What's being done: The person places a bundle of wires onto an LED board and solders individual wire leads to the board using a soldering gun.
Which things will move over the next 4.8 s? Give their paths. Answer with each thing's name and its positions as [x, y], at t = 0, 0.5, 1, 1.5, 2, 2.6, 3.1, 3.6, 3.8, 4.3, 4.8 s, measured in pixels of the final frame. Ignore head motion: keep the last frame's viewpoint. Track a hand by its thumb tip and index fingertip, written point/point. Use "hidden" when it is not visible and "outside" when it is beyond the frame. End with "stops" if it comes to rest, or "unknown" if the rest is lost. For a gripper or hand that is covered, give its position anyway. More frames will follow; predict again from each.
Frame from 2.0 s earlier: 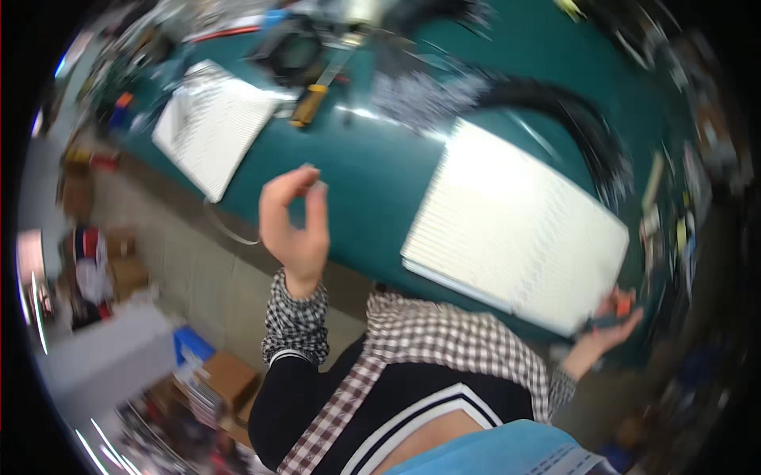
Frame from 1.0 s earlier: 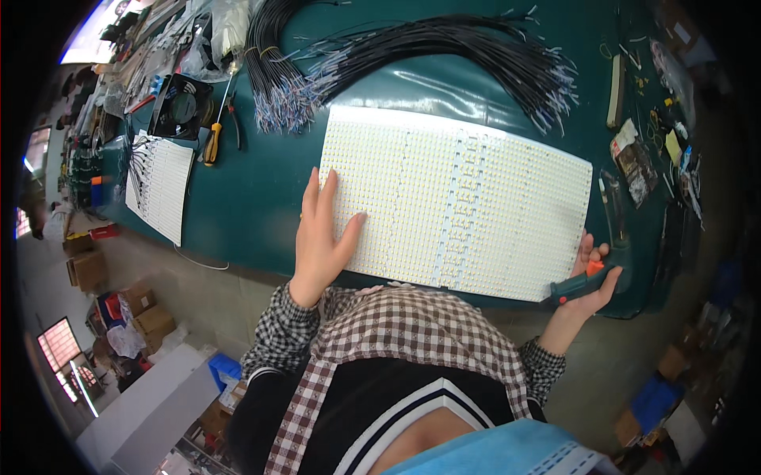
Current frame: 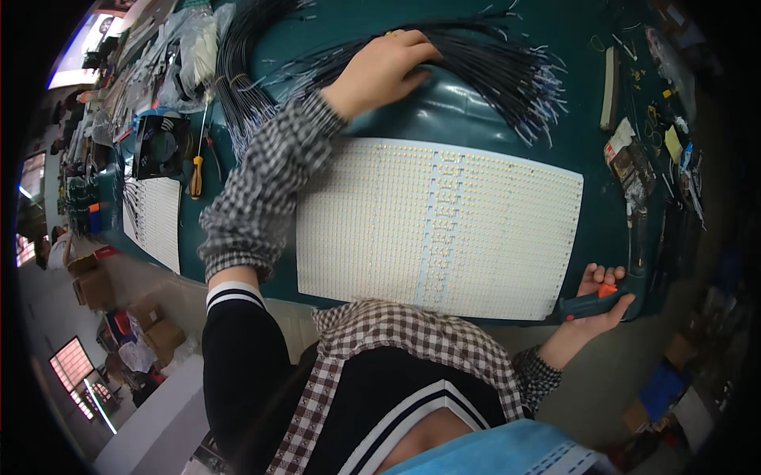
green soldering gun: [621, 291] [620, 295] [611, 288] [616, 294] [625, 291] [629, 293] [632, 292] [633, 282] [642, 292] [649, 289] [690, 257]
small bundle of black wires: hidden hidden hidden [431, 30] outside [456, 3] outside [426, 71] [412, 137] [422, 237] [422, 237]
single black wire: hidden hidden hidden hidden hidden hidden hidden hidden hidden [315, 200] [412, 171]
left hand: [423, 72]/[439, 57] [396, 171]/[432, 160] [438, 62]/[456, 43] [448, 35]/[453, 22] [472, 0]/[464, 7] [498, 15]/[490, 16] outside unknown
right hand: [632, 299]/[618, 275] [632, 300]/[615, 277] [628, 293]/[609, 268] [632, 295]/[613, 271] [637, 294]/[616, 267] [639, 300]/[620, 268] [642, 298]/[622, 266] [643, 290]/[625, 260] [656, 305]/[644, 271] [658, 297]/[643, 262] [696, 265]/[669, 216]

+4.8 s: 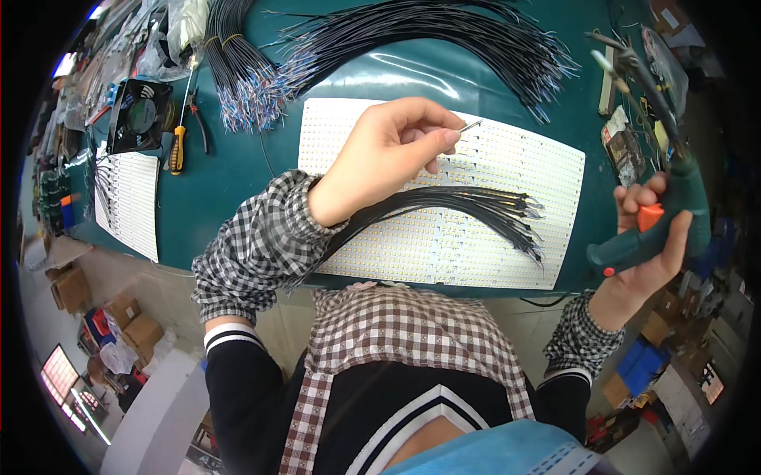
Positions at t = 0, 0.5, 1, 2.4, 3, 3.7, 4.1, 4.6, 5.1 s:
green soldering gun: [678, 211] [610, 228] [605, 233] [592, 241] [591, 235] [588, 234] stops
single black wire: [410, 137] [402, 117] [401, 123] [419, 133] [415, 130] [418, 133] [414, 127] [423, 125] [424, 131]
left hand: [455, 140]/[460, 133] [420, 113]/[418, 106] [427, 126]/[424, 122] [436, 141]/[438, 134] [435, 141]/[432, 134] [429, 137]/[427, 128] [433, 135]/[432, 128] [442, 135]/[438, 127] [442, 136]/[440, 130]
right hand: [685, 218]/[655, 179] [617, 234]/[591, 208] [611, 238]/[585, 214] [594, 257]/[571, 232] [588, 253]/[565, 227] stops

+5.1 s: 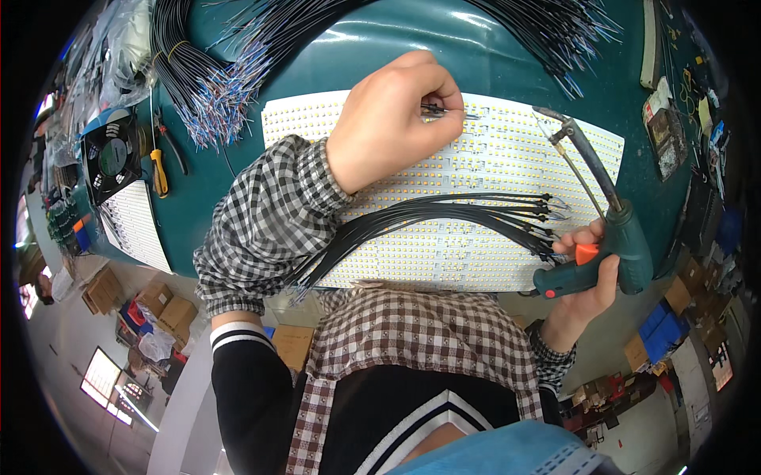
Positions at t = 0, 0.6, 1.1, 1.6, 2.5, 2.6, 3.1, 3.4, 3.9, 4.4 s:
green soldering gun: [621, 236] [602, 237] [595, 234] [593, 231] [592, 229] [591, 229] [591, 228] [596, 232] [606, 231] [606, 232]
right hand: [616, 261]/[594, 220] [587, 258]/[578, 220] [573, 253]/[568, 219] [565, 248]/[567, 213] [560, 246]/[558, 231] [560, 246]/[558, 232] [557, 247]/[558, 229] [566, 250]/[570, 215] [579, 246]/[581, 214] [587, 246]/[583, 210]

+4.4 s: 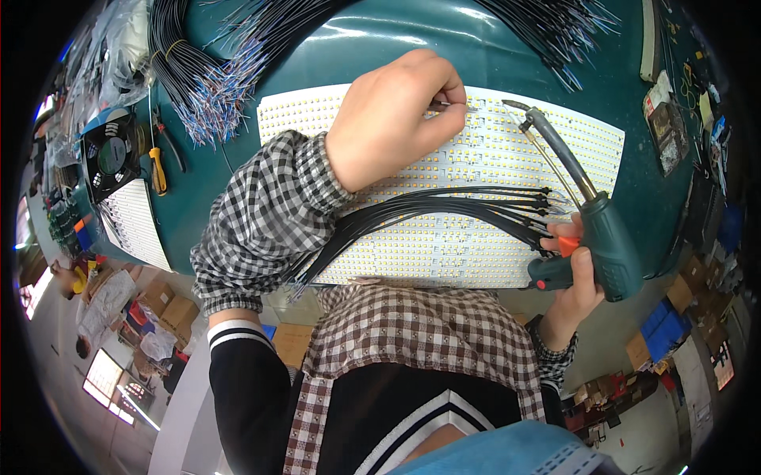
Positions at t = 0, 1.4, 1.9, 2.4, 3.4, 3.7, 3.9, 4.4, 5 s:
green soldering gun: [604, 234] [591, 229] [589, 227] [598, 232] [627, 249] [632, 251] [633, 238] [630, 245] [615, 245]
single black wire: [434, 107] [439, 104] [438, 105] [438, 103] [231, 168] stops
single black wire: hidden hidden hidden hidden hidden [405, 161] [372, 140] [455, 120] [432, 118]
left hand: [455, 109]/[450, 97] [457, 106]/[450, 96] [457, 105]/[450, 96] [455, 104]/[447, 94] [437, 193]/[435, 181] [389, 174]/[384, 165] [365, 149]/[367, 135] [444, 126]/[441, 115] [447, 120]/[443, 109]
right hand: [585, 248]/[582, 211] [563, 247]/[568, 212] [555, 244]/[562, 221] [570, 247]/[571, 217] [614, 260]/[609, 225] [621, 262]/[617, 226] [621, 250]/[615, 215] [618, 261]/[607, 219] [596, 262]/[591, 224]

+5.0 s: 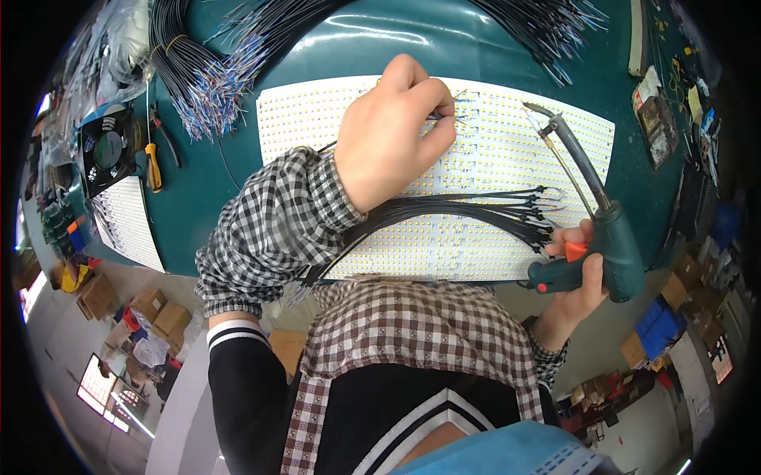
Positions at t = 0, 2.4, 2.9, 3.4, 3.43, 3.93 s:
green soldering gun: [612, 240] [585, 236] [579, 236] [580, 237] [581, 237] [588, 238]
right hand: [594, 256]/[588, 220] [554, 254]/[558, 226] [553, 249]/[555, 218] [553, 252]/[555, 220] [554, 252]/[557, 220] [561, 254]/[563, 226]

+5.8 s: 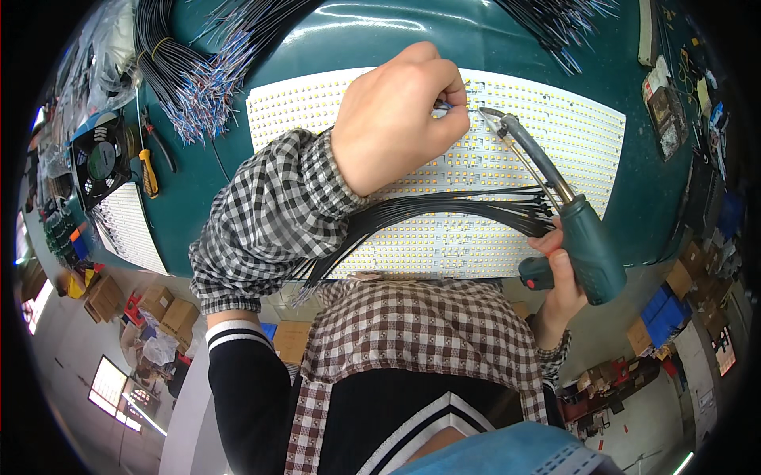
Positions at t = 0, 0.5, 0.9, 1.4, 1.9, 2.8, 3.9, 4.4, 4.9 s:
green soldering gun: [585, 236] [583, 236] [590, 238] [618, 244] [624, 255] [627, 257] [615, 248] [607, 249] [621, 237]
single black wire: [440, 106] [440, 105] [439, 105] [334, 81] stops
single black wire: hidden hidden hidden hidden hidden [473, 146] [325, 156] [325, 154] [445, 192]
right hand: [556, 251]/[559, 217] [553, 250]/[553, 228] [564, 253]/[565, 220] [602, 256]/[594, 220] [612, 268]/[603, 228] [611, 273]/[602, 227] [599, 266]/[593, 225] [588, 268]/[582, 229] [584, 247]/[587, 209]

